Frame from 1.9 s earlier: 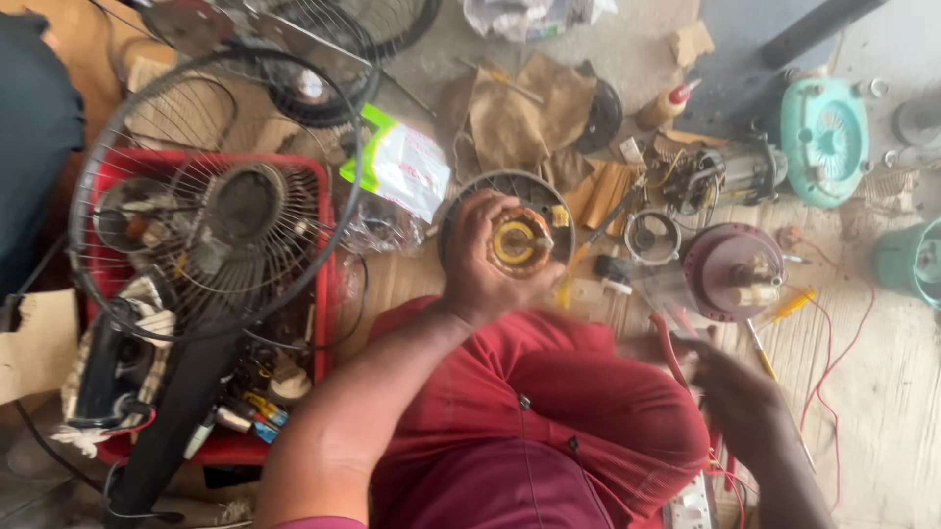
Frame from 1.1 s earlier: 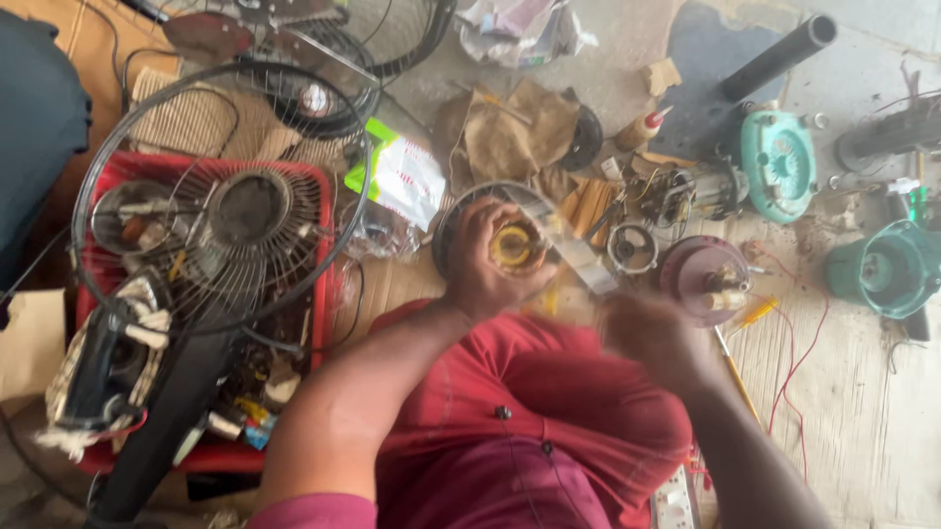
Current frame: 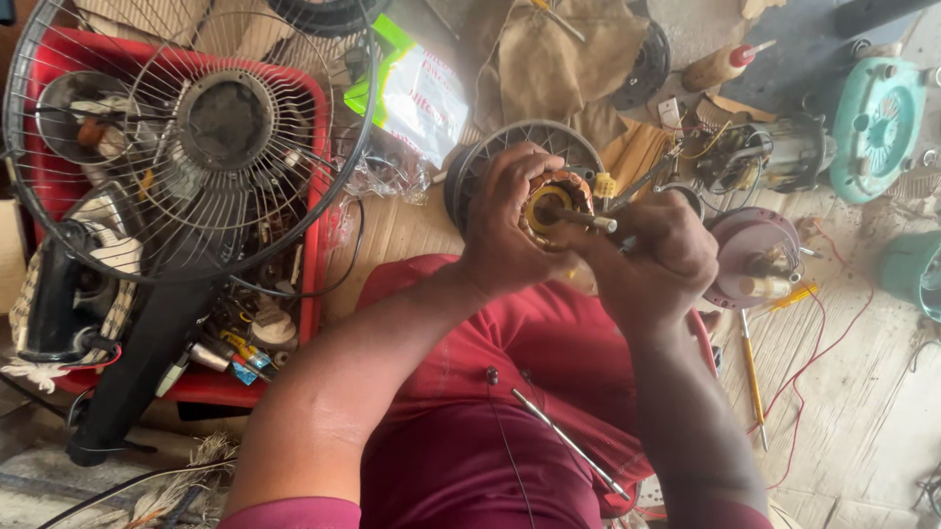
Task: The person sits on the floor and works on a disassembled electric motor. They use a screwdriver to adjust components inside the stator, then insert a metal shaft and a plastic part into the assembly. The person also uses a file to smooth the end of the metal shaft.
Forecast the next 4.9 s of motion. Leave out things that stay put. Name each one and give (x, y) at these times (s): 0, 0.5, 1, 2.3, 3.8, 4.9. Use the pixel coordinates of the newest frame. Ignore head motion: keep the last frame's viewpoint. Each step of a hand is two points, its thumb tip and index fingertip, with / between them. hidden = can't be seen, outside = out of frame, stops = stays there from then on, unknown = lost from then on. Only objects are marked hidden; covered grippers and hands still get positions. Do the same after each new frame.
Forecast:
copper-wound motor stator with shaft: (553, 209) (554, 209) (556, 209) (555, 214) (546, 222) (546, 230)
thin metal rod tool: (569, 442) (569, 442) (569, 442) (569, 442) (569, 443) (516, 428)
left hand: (578, 236)/(553, 158) (582, 235)/(554, 160) (579, 233)/(554, 160) (582, 235)/(553, 161) (564, 287)/(539, 164) (580, 268)/(542, 182)
right hand: (555, 239)/(610, 195) (575, 230)/(596, 201) (563, 222)/(607, 191) (575, 222)/(586, 200) (601, 493)/(608, 472) (647, 448)/(627, 419)

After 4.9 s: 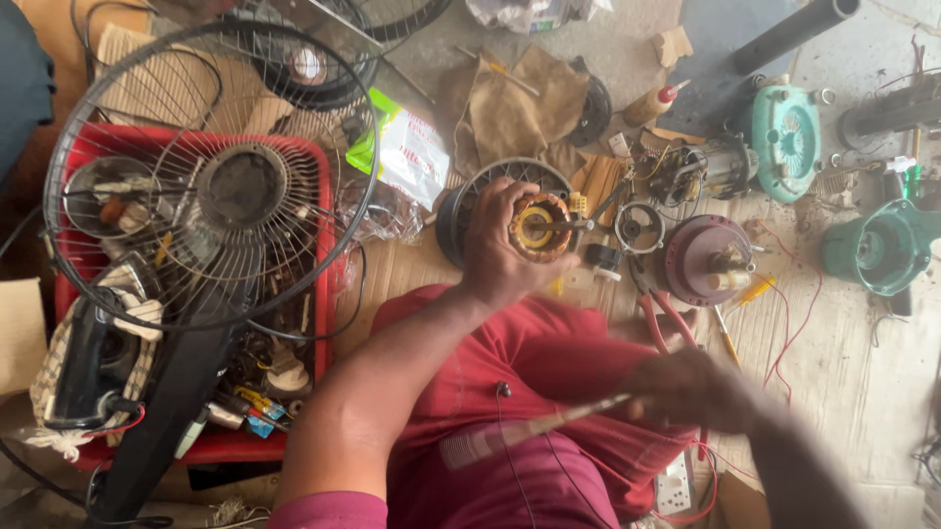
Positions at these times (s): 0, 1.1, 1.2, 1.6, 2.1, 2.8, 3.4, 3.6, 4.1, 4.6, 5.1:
copper-wound motor stator with shaft: (540, 226) (534, 222) (535, 221) (538, 218) (535, 215) (554, 213) (562, 212) (564, 214) (571, 207) (556, 211) (549, 217)
thin metal rod tool: (537, 426) (560, 329) stops
tarnished round motor end bracket: (638, 226) (638, 226) (638, 226) (638, 226) (638, 226) (643, 220) (623, 191) (582, 184) stops
small dark abrasive strip: hidden hidden hidden (606, 231) (606, 231) hidden hidden hidden (679, 230) (685, 227) (694, 236)
left hand: (573, 256)/(531, 185) (570, 251)/(536, 184) (570, 250)/(534, 179) (563, 255)/(534, 177) (561, 248)/(529, 173) (588, 247)/(555, 174) (594, 247)/(559, 172) (597, 250)/(564, 173) (592, 251)/(572, 162) (592, 247)/(555, 173) (582, 252)/(545, 176)
right hand: (658, 413)/(635, 391) (602, 273)/(609, 207) (560, 241)/(564, 193) (555, 232)/(576, 206) (551, 226)/(583, 200) (647, 239)/(652, 238) (642, 210)/(642, 201) (606, 197)/(604, 192) (669, 229)/(670, 225) (676, 226)/(678, 217) (713, 238)/(701, 229)

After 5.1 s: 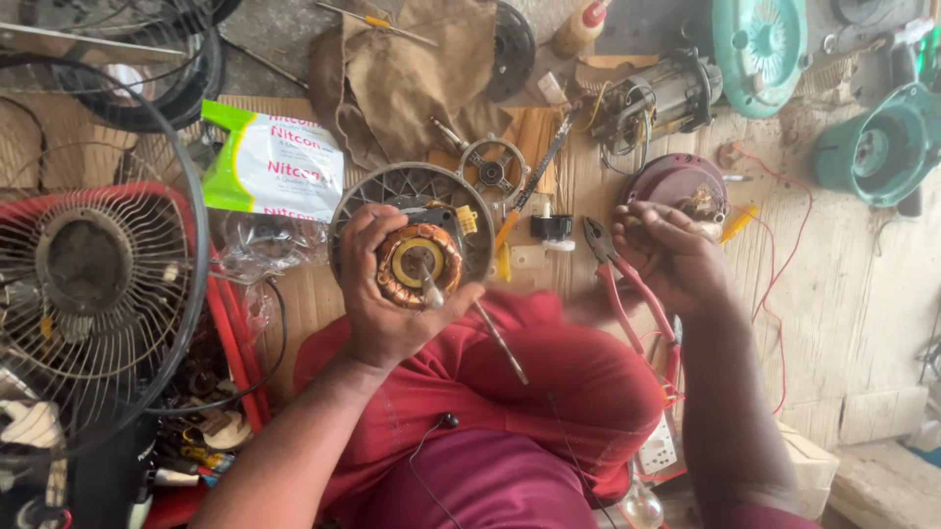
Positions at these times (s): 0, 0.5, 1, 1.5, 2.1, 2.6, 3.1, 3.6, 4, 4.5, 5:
copper-wound motor stator with shaft: (418, 263) (420, 253) (428, 247) (433, 242) (440, 250) (442, 248) (442, 252) (448, 249) (445, 241) (450, 252) (428, 255)
small dark abrasive strip: (629, 215) (583, 237) (429, 287) (439, 279) (413, 314) (428, 294) (443, 281) (457, 270) (442, 250) hidden hidden
left hand: (474, 289)/(396, 219) (459, 282)/(374, 228) (461, 287)/(378, 224) (464, 282)/(384, 219) (469, 294)/(394, 231) (470, 290)/(394, 233) (468, 287)/(397, 238) (473, 293)/(399, 237) (472, 284)/(392, 225) (480, 303)/(407, 234) (466, 307)/(379, 239)
right hand: (650, 216)/(637, 205) (580, 255)/(566, 230) (438, 308)/(424, 270) (434, 293)/(433, 262) (434, 325)/(416, 298) (434, 298)/(436, 288) (455, 270)/(453, 261) (475, 284)/(454, 231) (453, 271)/(447, 244) (484, 287)/(475, 252) (541, 303)/(543, 285)

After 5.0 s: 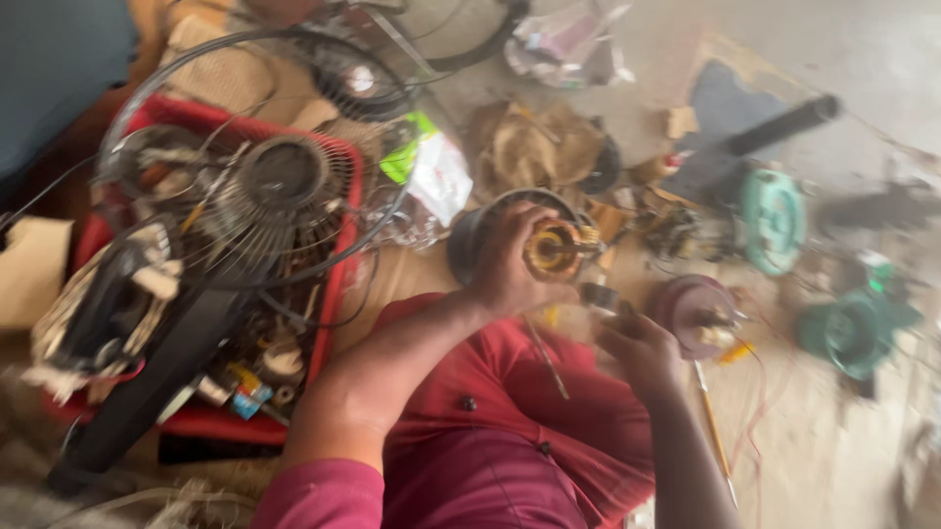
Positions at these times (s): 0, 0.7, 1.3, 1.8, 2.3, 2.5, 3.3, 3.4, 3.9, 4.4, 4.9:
copper-wound motor stator with shaft: (551, 250) (540, 241) (540, 241) (540, 241) (540, 241) (540, 241) (540, 241) (540, 241) (544, 242) (608, 266) (698, 329)
shiny silver motor end bracket: (403, 220) (404, 218) (420, 227) (427, 243) (502, 384) (512, 361) (616, 310) (602, 317) (627, 302) hidden hidden
clear plastic bag with red print: (403, 225) (403, 223) (415, 236) (409, 257) (410, 247) stops
left hand: (577, 292)/(549, 209) (389, 185)/(371, 180) (404, 210)/(407, 203) (415, 276)/(425, 234) (476, 430)/(493, 393) (471, 394)/(481, 385) (503, 249)/(484, 219) (529, 236)/(512, 214) (530, 195)/(524, 220) (571, 289)/(577, 259) (606, 354)/(612, 303)
right hand: (605, 333)/(605, 324) (618, 319)/(611, 326) (626, 314)/(617, 318) (608, 323)/(598, 310) (550, 395)/(522, 343) (586, 429)/(576, 341) (639, 326)/(646, 312) (627, 329)/(630, 315) (521, 283)/(567, 245) (586, 297)/(617, 246) (736, 362)/(704, 279)

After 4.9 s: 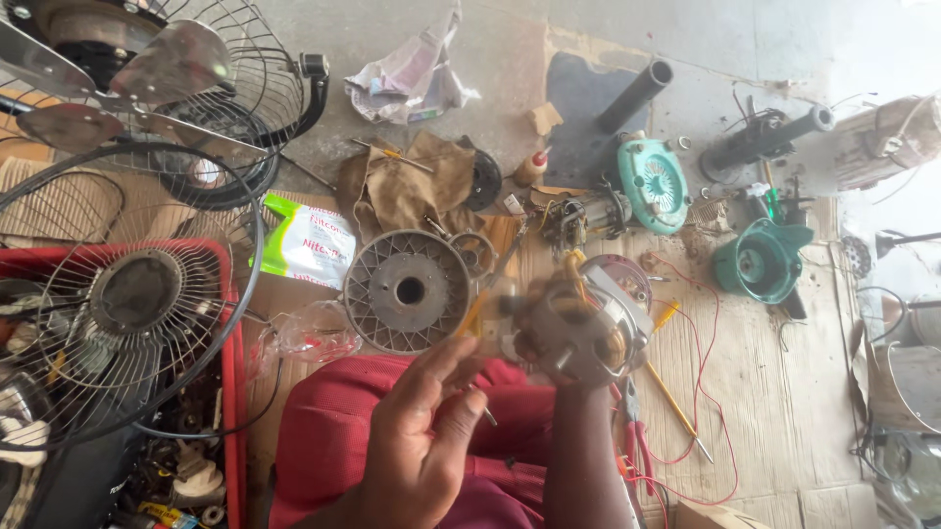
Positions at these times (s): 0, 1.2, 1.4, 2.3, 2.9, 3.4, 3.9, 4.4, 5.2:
copper-wound motor stator with shaft: (573, 329) (488, 313) (433, 332) (402, 333) (405, 330) (404, 331) (404, 331) (403, 330) (413, 338)
shiny silver motor end bracket: hidden hidden hidden (595, 314) (564, 336) (542, 347) (539, 351) (541, 346) (535, 367)
left hand: (474, 398)/(466, 346) (522, 344)/(451, 263) (410, 313)/(421, 280) (390, 320)/(374, 283) (432, 339)/(377, 289) (439, 346)/(376, 293) (445, 352)/(371, 290) (443, 347)/(370, 287) (445, 364)/(398, 309)
right hand: (610, 352)/(559, 282) (484, 377)/(516, 279) (524, 366)/(499, 277) (608, 311)/(583, 275) (627, 330)/(553, 298) (565, 393)/(547, 300) (550, 407)/(532, 305) (548, 404)/(542, 308) (518, 413)/(529, 320)

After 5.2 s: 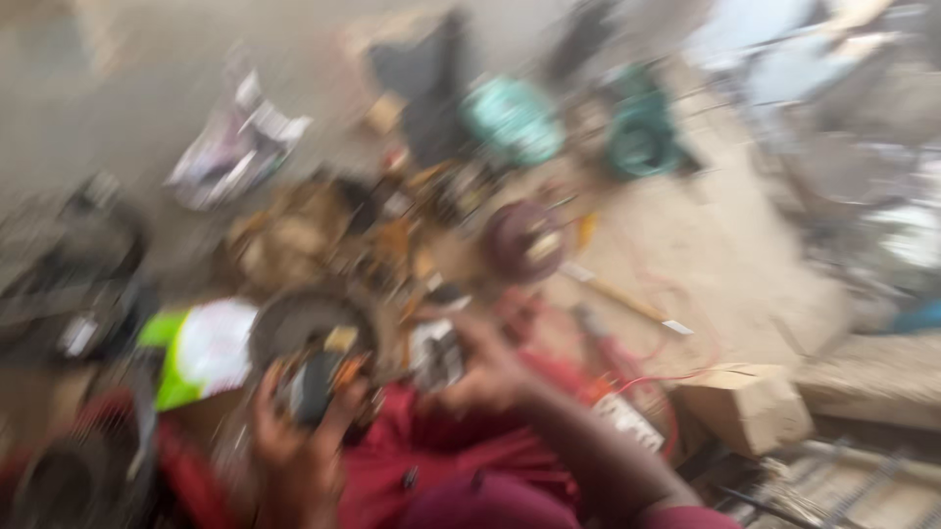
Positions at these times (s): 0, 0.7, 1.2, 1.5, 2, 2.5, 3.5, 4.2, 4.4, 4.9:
copper-wound motor stator with shaft: (321, 385) (317, 390) (314, 393) (316, 395) (313, 395) (315, 397) (302, 328) (325, 338) (294, 350) (302, 347)
shiny silver motor end bracket: (435, 354) (447, 356) (448, 366) (444, 375) (441, 373) (438, 375) (284, 316) (320, 325) (288, 347) (310, 331)
left hand: (353, 394)/(296, 366) (353, 394)/(277, 367) (359, 395)/(277, 367) (361, 397)/(277, 368) (355, 399)/(277, 369) (352, 400)/(282, 370) (249, 309)/(295, 294) (279, 318)/(290, 326) (230, 330)/(276, 347) (279, 291)/(290, 320)
right hand: (426, 404)/(412, 316) (451, 413)/(414, 313) (450, 419)/(412, 324) (454, 424)/(407, 331) (451, 425)/(408, 328) (448, 429)/(395, 331) (281, 382)/(275, 269) (319, 390)/(295, 263) (300, 410)/(273, 280) (303, 396)/(294, 271)

